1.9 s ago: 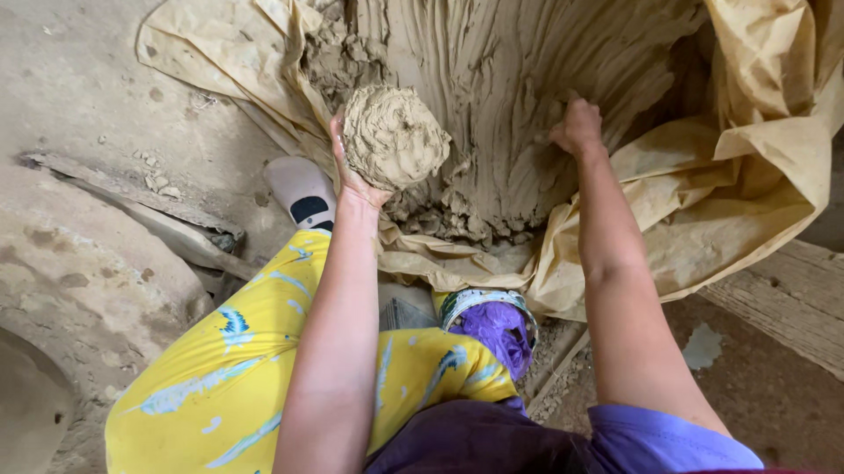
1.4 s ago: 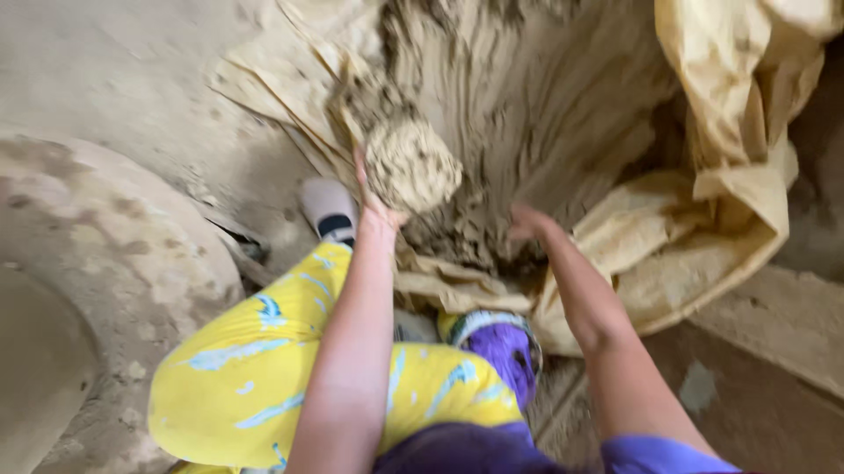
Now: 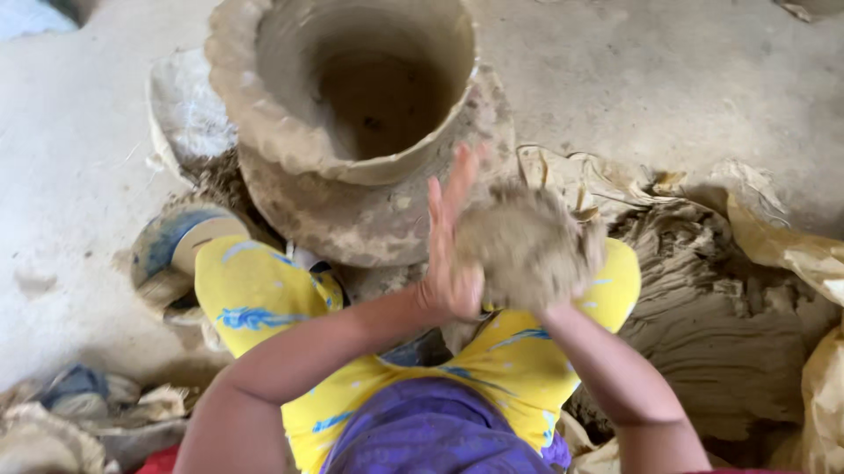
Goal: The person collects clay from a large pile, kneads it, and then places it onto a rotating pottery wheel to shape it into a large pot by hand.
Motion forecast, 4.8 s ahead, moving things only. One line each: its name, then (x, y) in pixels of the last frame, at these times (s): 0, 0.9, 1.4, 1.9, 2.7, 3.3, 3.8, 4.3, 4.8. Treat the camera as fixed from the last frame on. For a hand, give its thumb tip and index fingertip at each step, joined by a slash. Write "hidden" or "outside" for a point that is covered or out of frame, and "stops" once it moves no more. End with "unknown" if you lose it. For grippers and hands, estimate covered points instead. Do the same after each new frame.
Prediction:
lump of wet clay: (525, 248) (425, 186) (453, 193) (485, 191) (466, 227) (474, 206) (498, 212) (505, 99) (450, 113)
left hand: (486, 250)/(449, 154) (314, 148)/(386, 106) (383, 186)/(387, 129) (428, 167)/(417, 111) (425, 137)/(484, 150) (430, 181)/(412, 124) (480, 168)/(469, 104) (409, 183)/(380, 87) (323, 190)/(314, 121)
right hand: (614, 200)/(592, 173) (539, 216)/(513, 155) (535, 204)/(551, 151) (528, 188)/(533, 149) (447, 317)/(444, 301) (527, 202)/(537, 144) (567, 200)/(520, 174) (641, 115)/(587, 79) (507, 81)/(455, 46)

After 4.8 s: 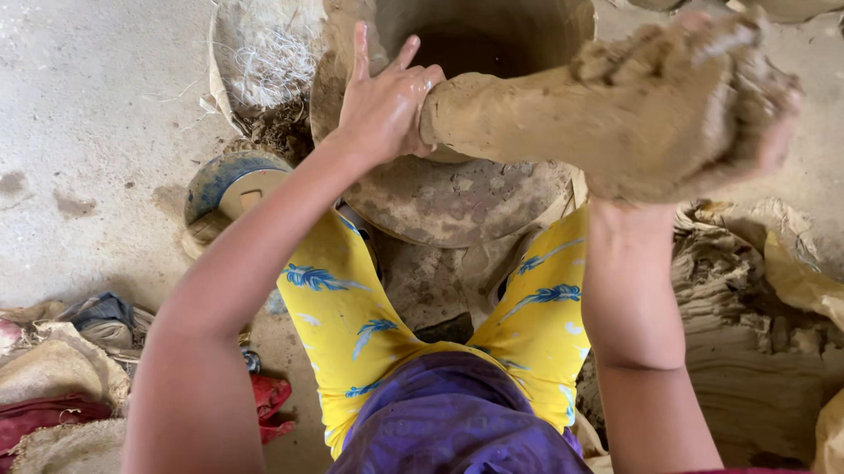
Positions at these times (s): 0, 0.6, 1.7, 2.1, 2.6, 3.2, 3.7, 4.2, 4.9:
lump of wet clay: (613, 116) (531, 103) (493, 98) (492, 97) (483, 110) (476, 114) hidden hidden hidden
large clay pot: (468, 53) (448, 65) (460, 52) (464, 49) (462, 66) (454, 79) (443, 71) (457, 53) (462, 44)
round pottery wheel: (446, 151) (438, 155) (446, 155) (444, 156) (436, 159) (431, 164) (423, 153) (429, 137) (422, 140)
left hand: (421, 155)/(437, 79) (408, 152)/(421, 93) (432, 159)/(440, 83) (432, 142)/(425, 94) (419, 144)/(425, 102) (425, 127)/(437, 84) (410, 106)/(421, 95) (423, 84)/(442, 58) (474, 121)/outside
right hand: (729, 106)/(677, 49) (642, 75)/(596, 25) (575, 64)/(537, 21) (544, 61)/(508, 30) (519, 121)/(518, 83) (499, 142)/(503, 109) (593, 91)/(674, 15) (685, 73)/(758, 19) (550, 93)/(585, 4)

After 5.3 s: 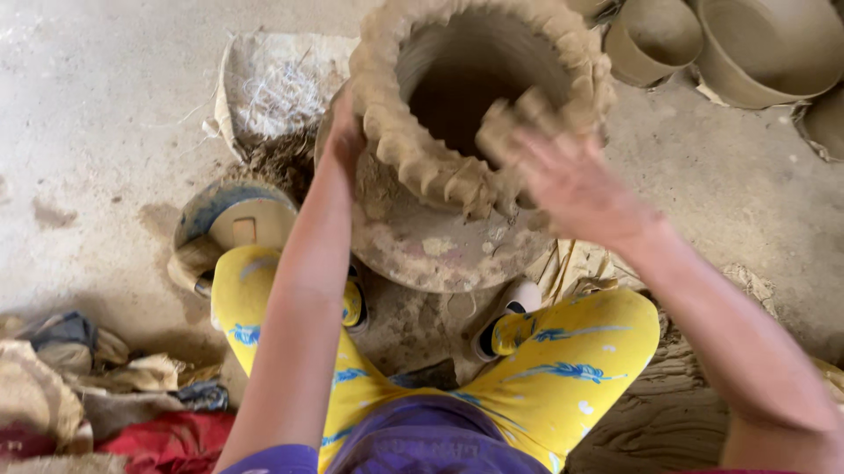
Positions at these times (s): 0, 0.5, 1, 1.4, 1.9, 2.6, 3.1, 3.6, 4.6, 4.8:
large clay pot: (481, 99) (484, 112) (481, 101) (473, 96) (476, 100) (473, 103) (471, 105) (467, 98) (449, 111) (453, 110)
round pottery wheel: (451, 191) (448, 201) (444, 195) (441, 191) (445, 196) (444, 196) (444, 199) (445, 190) (432, 193) (434, 195)
left hand: (351, 67)/(360, 80) (372, 106)/(384, 103) (381, 120)/(387, 116) (387, 142)/(393, 135) (378, 101)/(387, 102) (378, 140)/(389, 132) (363, 109)/(378, 105) (363, 138)/(380, 127) (346, 124)/(360, 116) (350, 139)/(363, 129)
right hand: (531, 194)/(488, 140) (510, 199)/(493, 154) (502, 191)/(482, 143) (477, 166)/(472, 146) (476, 180)/(461, 153) (474, 179)/(467, 141) (465, 171)/(463, 154) (457, 171)/(449, 146) (447, 193)/(435, 158) (452, 182)/(455, 155)

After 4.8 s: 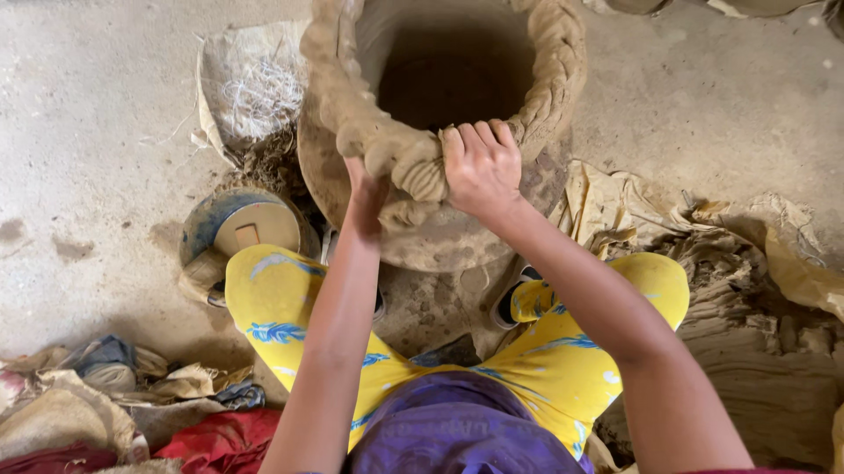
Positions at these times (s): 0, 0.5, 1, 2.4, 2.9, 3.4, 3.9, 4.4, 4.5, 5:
large clay pot: (446, 82) (453, 93) (467, 73) (466, 96) (458, 84) (448, 86) (431, 87) (446, 75) (444, 82) (421, 80)
round pottery wheel: (435, 174) (440, 182) (447, 170) (441, 187) (435, 180) (427, 183) (415, 184) (426, 176) (426, 181) (411, 182)
left hand: (344, 125)/(357, 113) (347, 91)/(362, 86) (367, 118)/(380, 108) (338, 106)/(357, 95) (341, 101)/(362, 92) (338, 134)/(351, 118) (326, 111)/(350, 101) (341, 134)/(359, 115) (337, 137)/(355, 122) (308, 112)/(333, 99)
right hand: (450, 159)/(450, 131) (466, 163)/(459, 141) (460, 147)/(458, 125) (486, 186)/(436, 150) (468, 168)/(438, 113) (458, 163)/(441, 121) (437, 159)/(426, 139) (436, 149)/(433, 131) (442, 172)/(436, 112) (427, 151)/(423, 136)

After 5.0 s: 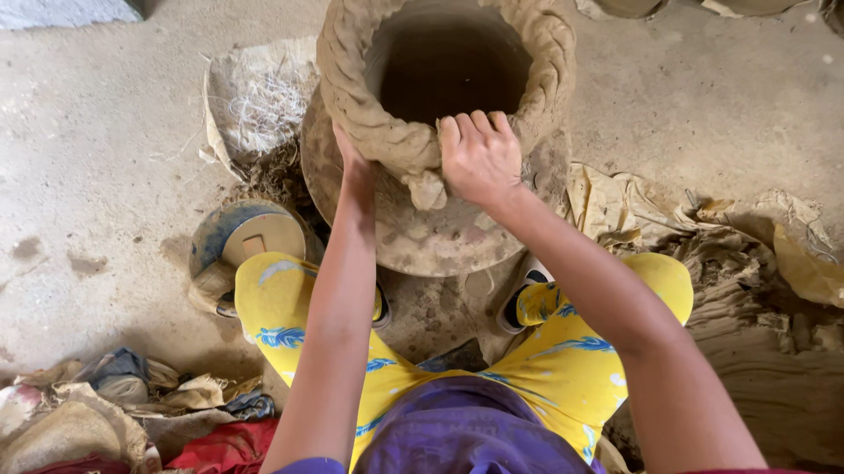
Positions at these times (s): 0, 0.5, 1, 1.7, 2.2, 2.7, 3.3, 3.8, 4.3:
large clay pot: (448, 68) (441, 79) (417, 87) (345, 105) (271, 142) (297, 145) (312, 135) (325, 120) (421, 78)
round pottery wheel: (435, 174) (434, 179) (418, 182) (371, 196) (319, 217) (339, 218) (345, 213) (351, 201) (427, 172)
left hand: (335, 103)/(359, 90) (344, 140)/(359, 120) (294, 122)/(323, 110) (276, 201)/(287, 178) (213, 247)/(210, 227) (194, 193)/(218, 178) (235, 218)/(249, 197) (339, 217)/(299, 215) (396, 196)/(403, 105)
right hand: (452, 140)/(448, 125) (443, 150)/(435, 121) (421, 150)/(412, 130) (379, 169)/(337, 135) (333, 199)/(263, 191) (329, 221)/(266, 199) (359, 193)/(312, 163) (374, 168)/(351, 151) (539, 7)/outside

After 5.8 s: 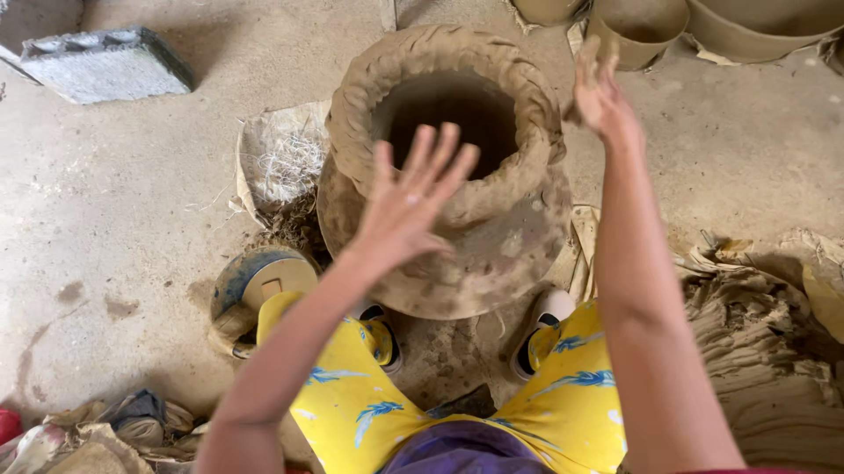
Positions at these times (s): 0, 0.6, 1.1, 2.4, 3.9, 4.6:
large clay pot: (446, 129) (447, 139) (421, 148) (411, 164) (402, 182) (409, 178)
round pottery wheel: (446, 217) (453, 227) (432, 233) (426, 246) (411, 265) (418, 263)
left hand: (461, 254)/(473, 153) (515, 251)/(517, 161) (460, 220)/(472, 148) (461, 232)/(467, 171) (472, 275)/(431, 178) (467, 291)/(439, 182)
right hand: (546, 80)/(571, 56) (548, 100)/(604, 78) (500, 153)/(552, 125) (486, 151)/(535, 126) (479, 129)/(507, 108) (487, 114)/(515, 105)

